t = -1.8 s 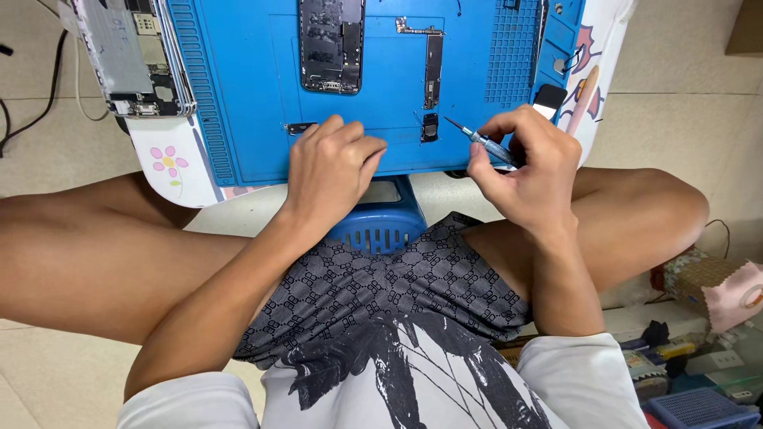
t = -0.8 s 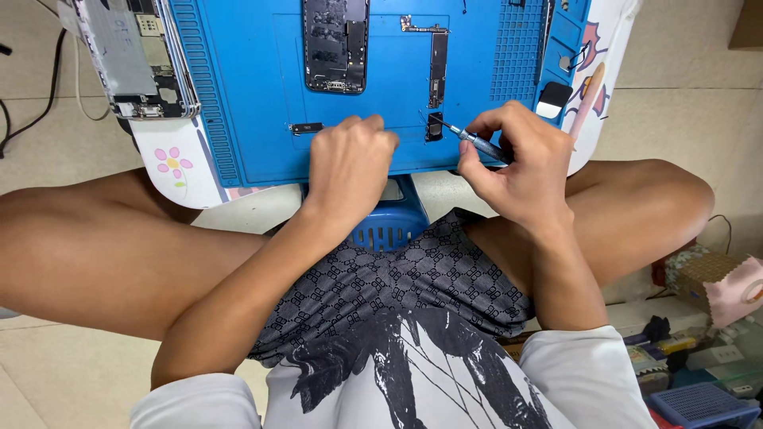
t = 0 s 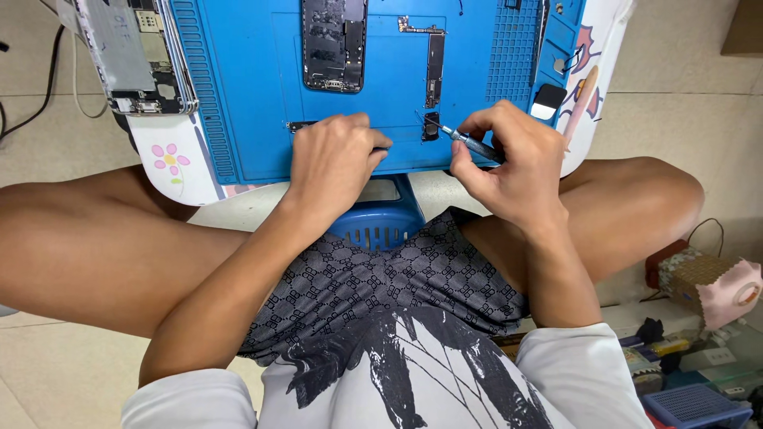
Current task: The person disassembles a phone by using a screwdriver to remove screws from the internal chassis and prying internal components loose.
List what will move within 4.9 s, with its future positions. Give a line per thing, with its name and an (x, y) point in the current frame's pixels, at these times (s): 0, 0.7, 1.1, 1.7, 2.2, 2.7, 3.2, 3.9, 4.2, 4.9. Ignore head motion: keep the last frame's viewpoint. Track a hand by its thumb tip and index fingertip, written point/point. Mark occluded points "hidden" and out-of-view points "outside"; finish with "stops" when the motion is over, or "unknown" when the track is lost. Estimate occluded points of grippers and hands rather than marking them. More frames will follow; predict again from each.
light blue precision screwdriver: (469, 142) (467, 138) (466, 139) (461, 139) (453, 124) (441, 126) (433, 131) (430, 134) (429, 134) (438, 135)
black phone chassis: (334, 35) (334, 35) (334, 35) (334, 35) (334, 35) (334, 35) (334, 35) (334, 35) (335, 24) outside
left hand: (375, 151)/(378, 148) (380, 150)/(379, 145) (380, 147)/(379, 148) (375, 150)/(377, 150) (335, 102)/(320, 67) (339, 96)/(330, 90) (337, 92)/(328, 94) (338, 97)/(321, 90) (336, 98)/(320, 76) (337, 8)/(334, 9)
right hand: (456, 137)/(459, 133) (455, 134)/(460, 129) (453, 135)/(458, 130) (450, 134)/(452, 129) (450, 118)/(453, 108) (433, 121)/(437, 119) (425, 125)/(429, 126) (421, 127)/(427, 126) (421, 129)/(425, 127) (428, 128)/(431, 126)

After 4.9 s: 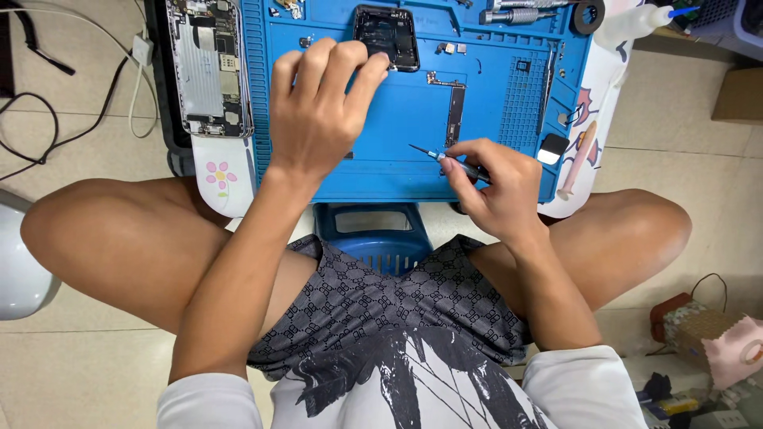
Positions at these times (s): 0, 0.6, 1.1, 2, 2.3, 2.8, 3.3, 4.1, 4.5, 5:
light blue precision screwdriver: (454, 164) (500, 118) (531, 118) (500, 159) (486, 158) (488, 176) (476, 177) (471, 179) (467, 179) (457, 165)
black phone chassis: (384, 39) (460, 196) (450, 124) (411, 169) (411, 176) (414, 187) (411, 188) (408, 188) (408, 165) (398, 165)
left hand: (382, 56)/(379, 58) (442, 232)/(439, 234) (394, 159)/(388, 82) (416, 142)/(429, 116) (424, 148)/(433, 139) (438, 158)/(424, 173) (417, 154)/(429, 138) (408, 156)/(426, 144) (413, 152)/(423, 141) (402, 149)/(411, 137)
right hand: (446, 158)/(448, 156) (511, 122)/(474, 122) (509, 125)/(511, 115) (506, 169)/(493, 154) (497, 173)/(476, 150) (471, 170)/(481, 160) (451, 166)/(454, 161) (447, 166)/(447, 161) (465, 165)/(464, 183) (450, 165)/(455, 160)

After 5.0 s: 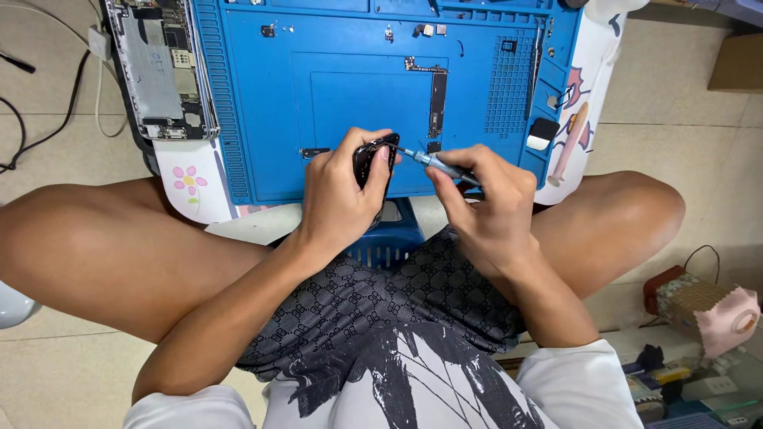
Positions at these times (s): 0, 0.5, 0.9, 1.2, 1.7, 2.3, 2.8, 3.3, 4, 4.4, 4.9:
light blue precision screwdriver: (441, 166) (437, 176) (437, 181) (440, 180) (441, 177) (440, 178) (446, 172) (447, 188) (443, 191) stops
black phone chassis: (374, 173) (379, 171) (382, 174) (384, 176) (384, 175) (383, 177) (370, 182) (324, 150) (343, 160) (346, 165) (345, 168)
left hand: (382, 149)/(391, 136) (388, 152)/(394, 143) (391, 154)/(396, 150) (392, 152)/(399, 149) (394, 149)/(400, 148) (394, 149)/(401, 146) (384, 141)/(394, 137) (332, 97)/(335, 91) (356, 112)/(360, 107) (360, 119)/(367, 110) (361, 123)/(367, 116)
right hand: (433, 165)/(439, 160) (424, 170)/(436, 168) (422, 170)/(433, 172) (419, 172)/(429, 163) (415, 178)/(427, 152) (427, 167)/(429, 161) (432, 166)/(436, 158) (443, 190)/(437, 181) (422, 182)/(435, 185) (423, 179)/(440, 184) (417, 178)/(440, 188)

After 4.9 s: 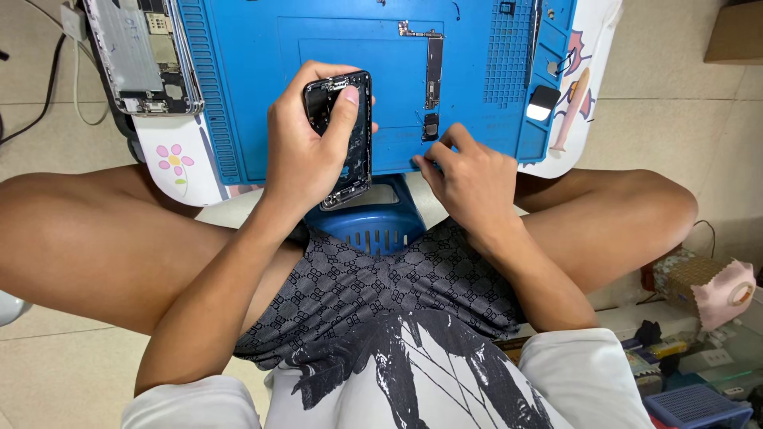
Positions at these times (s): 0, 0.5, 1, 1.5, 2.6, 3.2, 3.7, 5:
light blue precision screwdriver: (436, 164) (434, 162) (438, 159) (445, 156) (451, 158) (451, 212) (438, 201) (463, 159)
black phone chassis: (339, 139) (344, 143) (342, 145) (344, 144) (347, 144) (346, 140) (347, 144) (358, 156)
left hand: (354, 89)/(360, 83) (359, 92)/(364, 89) (357, 97)/(362, 93) (360, 98)/(365, 94) (363, 101)/(366, 96) (363, 99)/(366, 93) (363, 105)/(367, 99) (368, 124)/(360, 98)
right hand: (413, 155)/(438, 164) (413, 154)/(442, 161) (415, 157)/(438, 159) (419, 154)/(443, 155) (423, 155)/(450, 153) (424, 186)/(427, 170) (414, 179)/(416, 158) (459, 170)/(465, 152)

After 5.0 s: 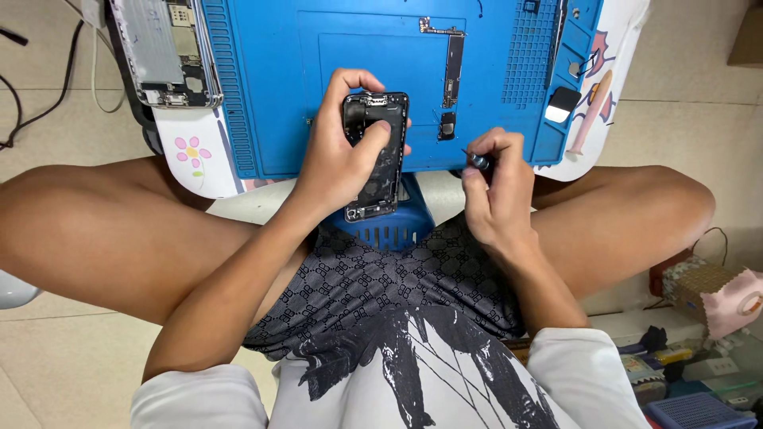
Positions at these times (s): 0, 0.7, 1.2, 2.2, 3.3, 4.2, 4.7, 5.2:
light blue precision screwdriver: (478, 161) (465, 141) (457, 154) (449, 152) (449, 147) (528, 46) (506, 42) (490, 38)
black phone chassis: (374, 155) (387, 156) (392, 159) (386, 143) (391, 142) (410, 91) (403, 86) (401, 80)
left hand: (386, 124)/(379, 97) (400, 114)/(416, 98) (399, 121)/(419, 107) (389, 119)/(402, 105) (396, 120)/(406, 106) (418, 24)/(438, 8) (411, 23)/(427, 7) (408, 19)/(424, 3)
right hand: (474, 171)/(481, 153) (447, 137)/(449, 128) (442, 150)/(441, 141) (435, 147)/(448, 147) (436, 140)/(448, 124) (520, 5)/(512, 25) (483, 37)/(507, 41) (501, 23)/(513, 61)

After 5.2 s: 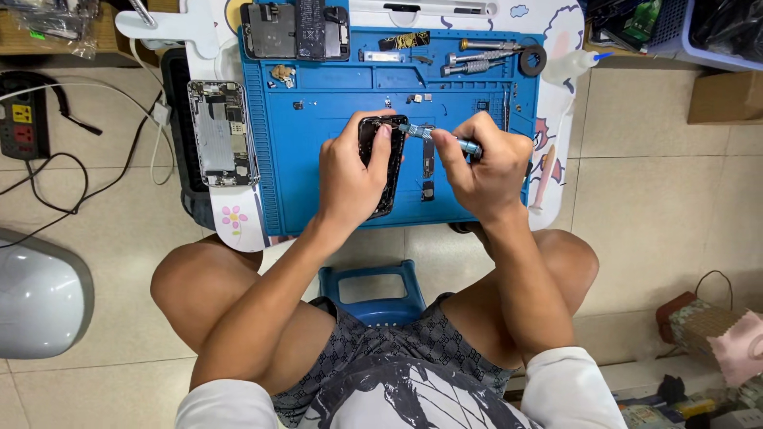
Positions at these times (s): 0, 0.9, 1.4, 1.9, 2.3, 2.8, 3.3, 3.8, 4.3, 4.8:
light blue precision screwdriver: (438, 137) (431, 151) (435, 144) (437, 143) (434, 145) (436, 145) (436, 145) (434, 142) (437, 143) (442, 147)
black phone chassis: (380, 164) (386, 175) (388, 171) (385, 168) (385, 167) (385, 166) (386, 162) (380, 146) (379, 145) (386, 149)
right hand: (442, 129)/(456, 150) (416, 146)/(428, 145) (425, 141)/(441, 141) (423, 139)/(439, 142) (417, 142)/(430, 151) (421, 140)/(434, 151) (422, 141)/(435, 149) (448, 133)/(445, 149) (430, 137)/(442, 149) (440, 134)/(446, 156)

